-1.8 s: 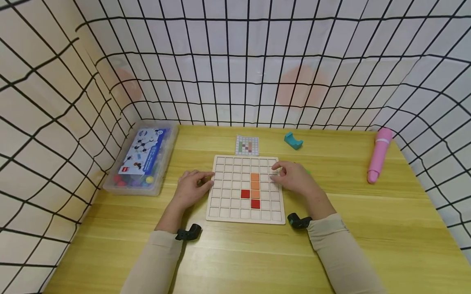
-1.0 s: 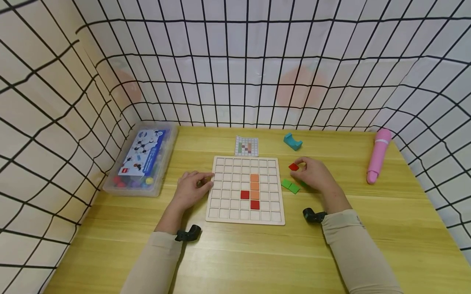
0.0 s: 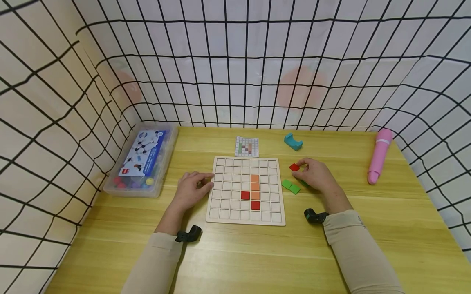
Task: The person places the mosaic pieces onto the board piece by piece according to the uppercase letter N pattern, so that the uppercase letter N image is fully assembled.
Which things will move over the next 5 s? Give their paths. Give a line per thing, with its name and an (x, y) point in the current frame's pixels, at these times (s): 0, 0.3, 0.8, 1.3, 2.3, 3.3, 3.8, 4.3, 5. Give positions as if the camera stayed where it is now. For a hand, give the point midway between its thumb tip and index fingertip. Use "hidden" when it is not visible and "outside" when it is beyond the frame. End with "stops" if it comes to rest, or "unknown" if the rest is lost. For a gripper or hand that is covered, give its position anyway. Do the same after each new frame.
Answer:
red square tile: (294, 167) (294, 168) (294, 167) (285, 170) (258, 182) (238, 188) stops
right hand: (297, 169) (298, 170) (298, 169) (288, 172) (261, 184) (242, 189) (241, 187) (241, 186) (262, 178)

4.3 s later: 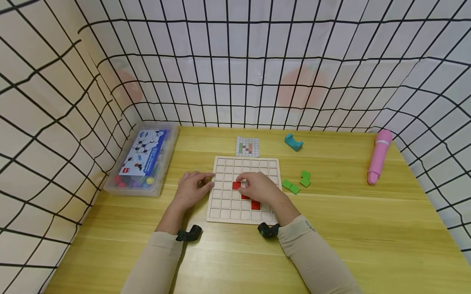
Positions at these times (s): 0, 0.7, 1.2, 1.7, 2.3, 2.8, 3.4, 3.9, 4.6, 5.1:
green square tile: (294, 189) (294, 189) (294, 189) (294, 189) (294, 189) (295, 189) (296, 187) (292, 184) (264, 181) (248, 180)
right hand: (241, 186) (262, 178) (282, 178) (294, 182) (298, 189) (298, 190) (300, 188) (296, 185) (267, 182) (251, 181)

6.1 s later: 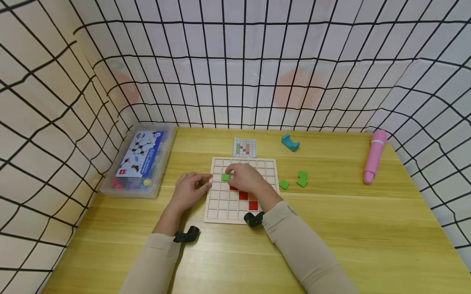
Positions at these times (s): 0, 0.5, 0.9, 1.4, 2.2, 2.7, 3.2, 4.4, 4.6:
green square tile: (284, 185) (284, 185) (284, 185) (284, 185) (284, 185) (284, 184) (285, 184) (268, 181) (263, 181)
right hand: (231, 177) (231, 175) (245, 174) (269, 178) (287, 184) (288, 185) (288, 185) (272, 182) (266, 183)

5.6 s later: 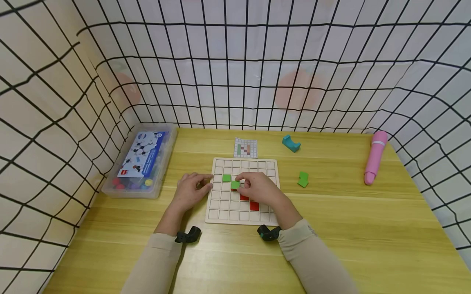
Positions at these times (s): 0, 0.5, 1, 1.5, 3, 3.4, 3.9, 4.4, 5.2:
green square tile: (235, 185) (228, 186) stops
right hand: (240, 185) (232, 185) (230, 186) (239, 182) (304, 182) (306, 183) stops

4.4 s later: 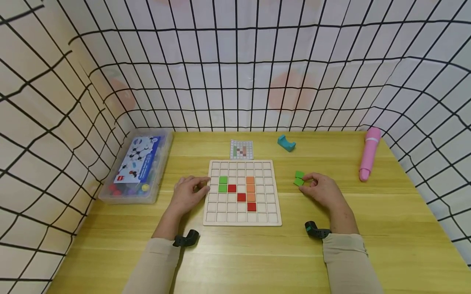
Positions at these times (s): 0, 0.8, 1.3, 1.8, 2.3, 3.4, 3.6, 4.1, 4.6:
green square tile: (299, 182) (298, 182) (292, 181) (273, 178) (251, 182) (223, 196) stops
right hand: (303, 184) (303, 183) (297, 181) (279, 179) (257, 183) (228, 196) (227, 196) (229, 194) (247, 184)

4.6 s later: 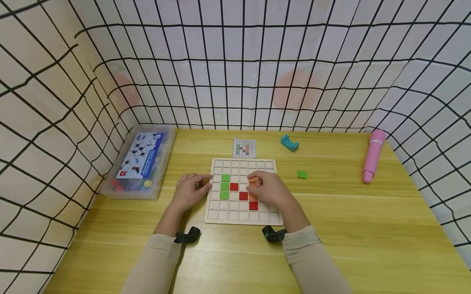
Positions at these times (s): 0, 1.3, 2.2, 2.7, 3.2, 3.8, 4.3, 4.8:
green square tile: (302, 174) (302, 174) (302, 174) (302, 175) (286, 171) (269, 176) (245, 191) (227, 204)
right hand: (250, 183) (306, 172) (306, 174) (306, 175) (290, 172) (274, 178) (250, 192) (232, 205)

